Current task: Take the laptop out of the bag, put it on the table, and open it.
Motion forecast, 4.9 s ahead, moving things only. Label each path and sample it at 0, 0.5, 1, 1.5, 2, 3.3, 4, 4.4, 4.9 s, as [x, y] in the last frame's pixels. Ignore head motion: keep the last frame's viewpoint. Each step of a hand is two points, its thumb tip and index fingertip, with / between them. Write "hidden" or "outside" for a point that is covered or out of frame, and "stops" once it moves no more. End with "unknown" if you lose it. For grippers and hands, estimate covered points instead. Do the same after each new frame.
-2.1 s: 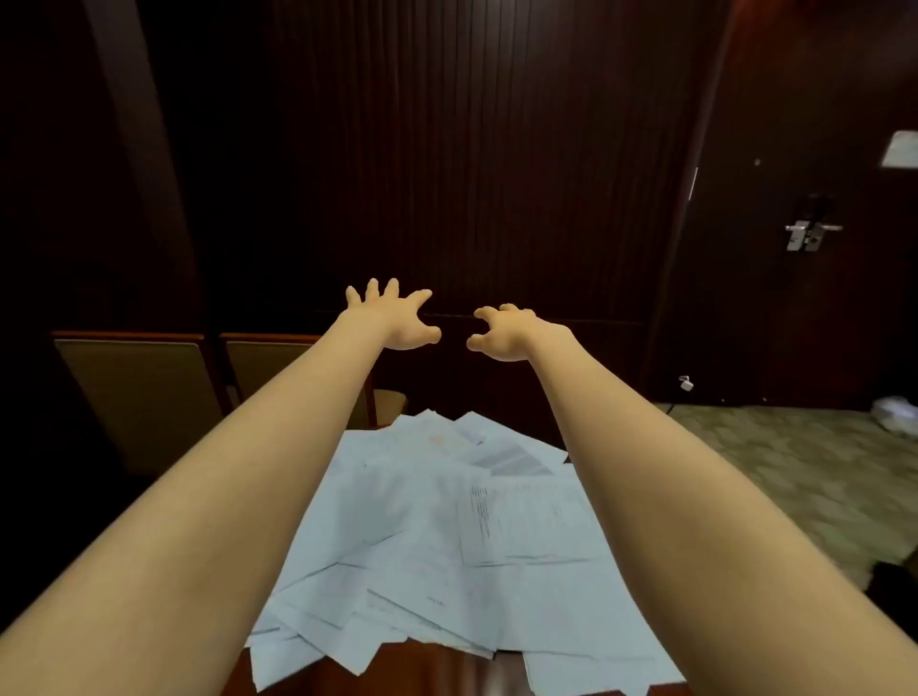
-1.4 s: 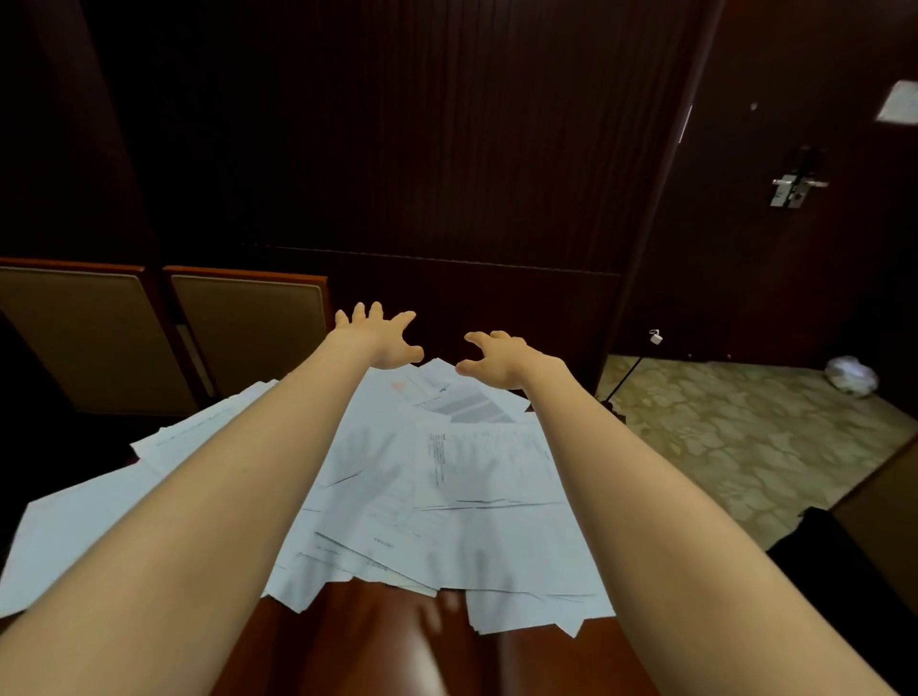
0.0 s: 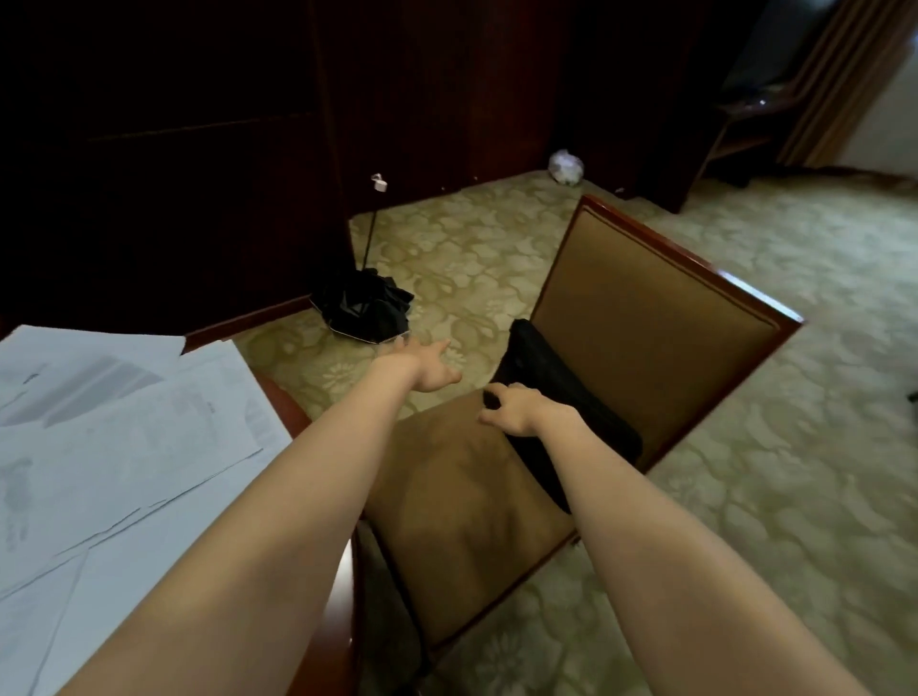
left hand: [459, 373]/[443, 336] [575, 425]/[556, 392] [595, 401]/[569, 372] [524, 331]/[504, 314] [488, 333]/[473, 325] [534, 342]/[519, 332] [557, 385]/[554, 362] [570, 405]/[565, 373] [577, 415]/[581, 382]
right hand: [473, 414]/[486, 385] [593, 485]/[591, 455] [626, 426]/[614, 399] [553, 341]/[545, 320] [504, 324]/[504, 314] [541, 334]/[535, 330] [574, 373]/[567, 370] [617, 426]/[601, 404] [625, 436]/[613, 418]

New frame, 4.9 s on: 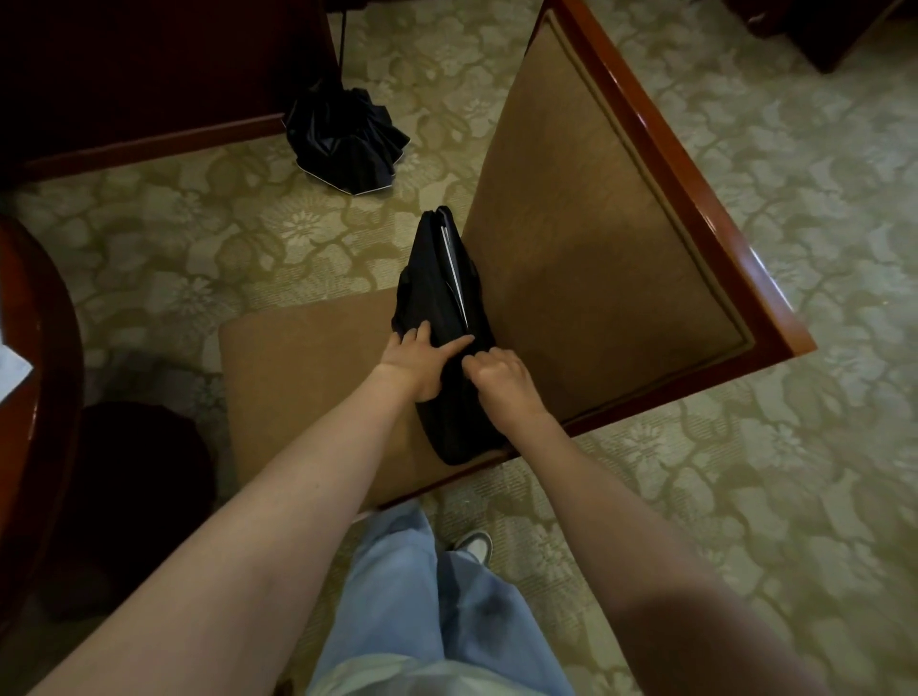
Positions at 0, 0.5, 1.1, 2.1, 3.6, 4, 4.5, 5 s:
black laptop bag: [446, 337] [446, 343] [456, 352] [452, 343] [446, 333] [455, 349] [450, 384] [450, 384]
silver HP laptop: [455, 284] [455, 284] [455, 284] [468, 318] [490, 348] [504, 324] [498, 221] [396, 198]
left hand: [438, 375]/[468, 327] [456, 404]/[476, 358] [485, 435]/[487, 401] [461, 361]/[448, 349] [447, 315]/[447, 274] [467, 294]/[455, 261] [479, 184]/[425, 167] [355, 208]/[240, 184]
right hand: [494, 418]/[478, 394] [505, 399]/[490, 396] [526, 453]/[513, 448] [476, 371]/[481, 334] [464, 311]/[472, 313] [484, 256]/[510, 252] [510, 113]/[546, 113] [407, 115]/[404, 112]

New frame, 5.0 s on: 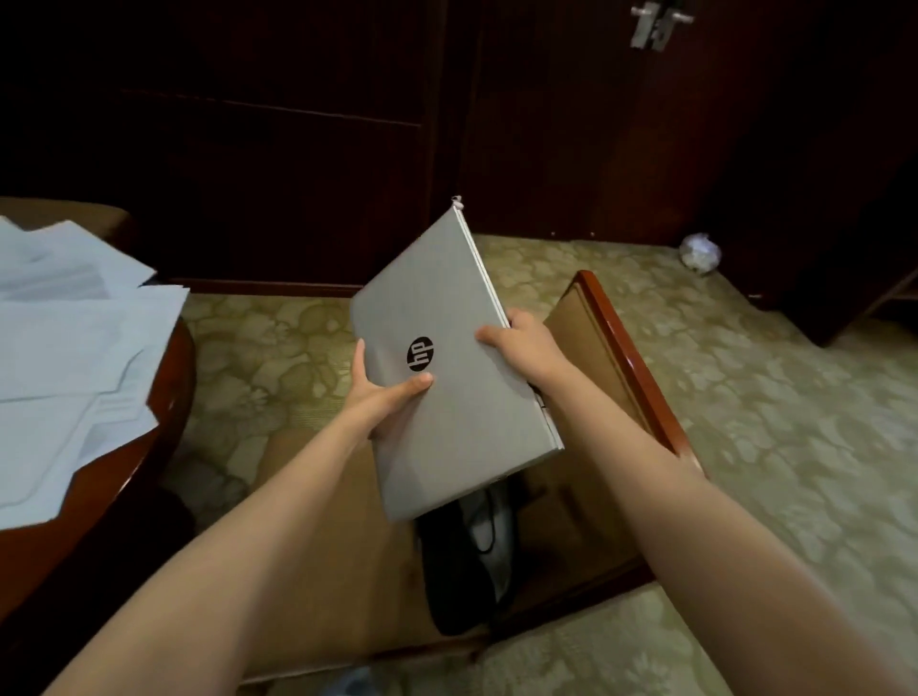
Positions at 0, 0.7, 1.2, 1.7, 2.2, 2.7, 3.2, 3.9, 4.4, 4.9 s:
silver HP laptop: [445, 366] [10, 469] outside outside outside outside outside outside outside outside
left hand: [428, 372]/[358, 341] [10, 507]/outside outside outside outside outside outside outside outside outside
right hand: [477, 331]/[475, 327] [60, 453]/[36, 352] outside outside outside outside outside outside outside outside

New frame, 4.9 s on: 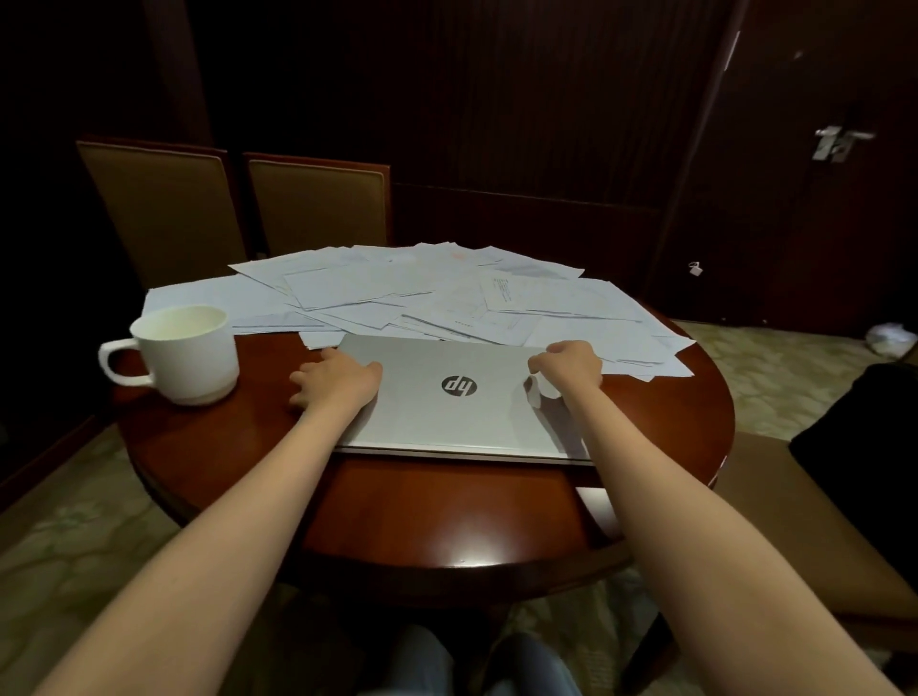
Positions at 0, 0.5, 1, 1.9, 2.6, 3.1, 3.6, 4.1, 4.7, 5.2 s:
silver HP laptop: [456, 396] [461, 393] [460, 396] [458, 398] [465, 395] [466, 384] [460, 349] stops
left hand: [370, 366]/[322, 362] [369, 372]/[324, 362] [343, 381]/[318, 366] [290, 336]/[303, 346] [312, 388]/[290, 363] [389, 399]/[343, 363] [407, 422]/[361, 349] [406, 429]/[368, 348] [413, 424]/[365, 346] [415, 418]/[365, 347]
right hand: [529, 368]/[535, 354] [441, 411]/[435, 392] [424, 445]/[418, 432] [430, 409]/[417, 368] [403, 427]/[400, 358] [397, 395]/[393, 320] [368, 306]/[393, 207] [410, 263]/[421, 201] [387, 236]/[420, 177] [392, 241]/[420, 188]

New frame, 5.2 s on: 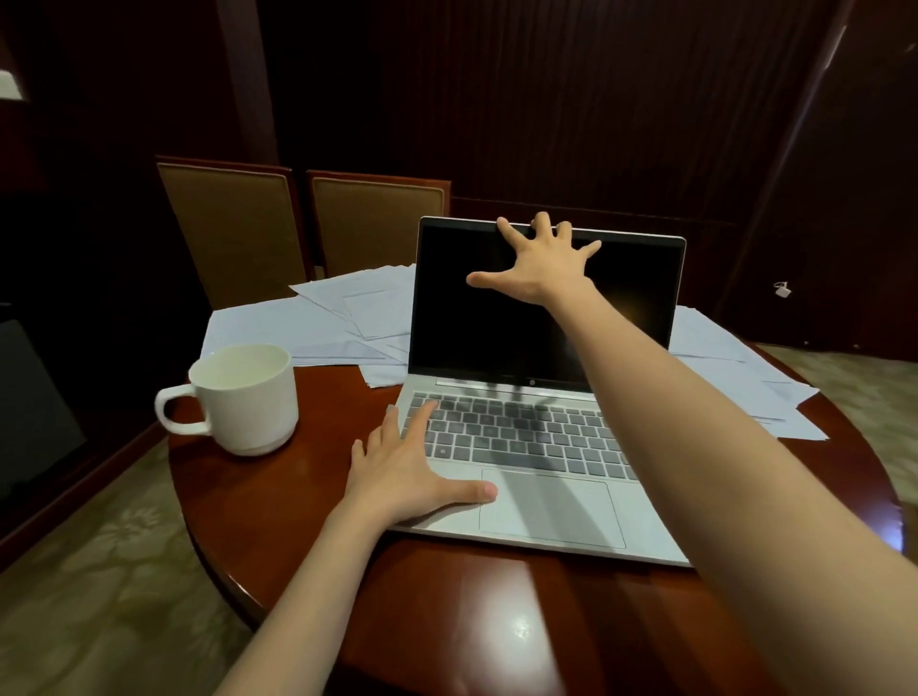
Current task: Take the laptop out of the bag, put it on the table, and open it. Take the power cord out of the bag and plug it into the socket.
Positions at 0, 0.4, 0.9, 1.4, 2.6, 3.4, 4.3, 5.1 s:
left hand: [494, 489]/[434, 394] [493, 488]/[435, 392] [486, 474]/[433, 395] [456, 440]/[430, 400] [439, 448]/[424, 409] [513, 395]/[508, 362] [908, 394]/[861, 370] outside
right hand: [468, 273]/[500, 213] [467, 286]/[499, 216] [533, 351]/[544, 296] [613, 440]/[632, 406] [626, 451]/[636, 429] [661, 414]/[667, 411] outside outside

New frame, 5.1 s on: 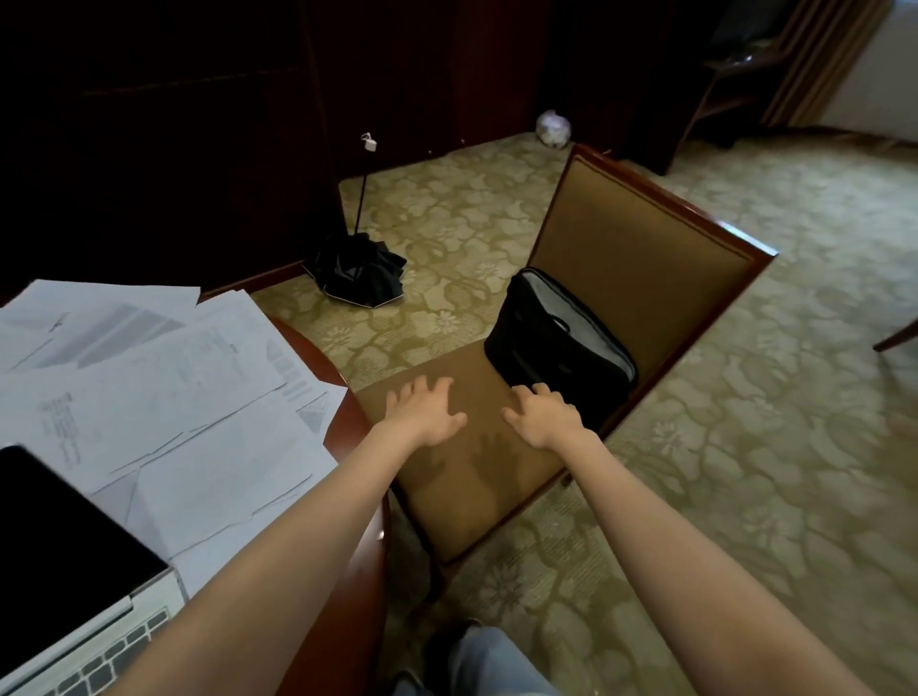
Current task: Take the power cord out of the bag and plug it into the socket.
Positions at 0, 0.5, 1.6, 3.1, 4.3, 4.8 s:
black laptop bag: [559, 352] [559, 352] [555, 348] [584, 328] [605, 320] [605, 320]
black power cord: hidden [558, 325] [558, 325] [583, 268] [597, 226] [601, 225]
left hand: [464, 411]/[449, 375] [523, 360]/[505, 331] [536, 339]/[539, 337] [580, 316]/[539, 283] [582, 208]/[596, 199] [587, 214]/[592, 204]
right hand: [502, 406]/[515, 386] [555, 366]/[559, 353] [570, 353]/[572, 322] [584, 248]/[584, 251] [587, 248]/[602, 214] [596, 224]/[590, 230]

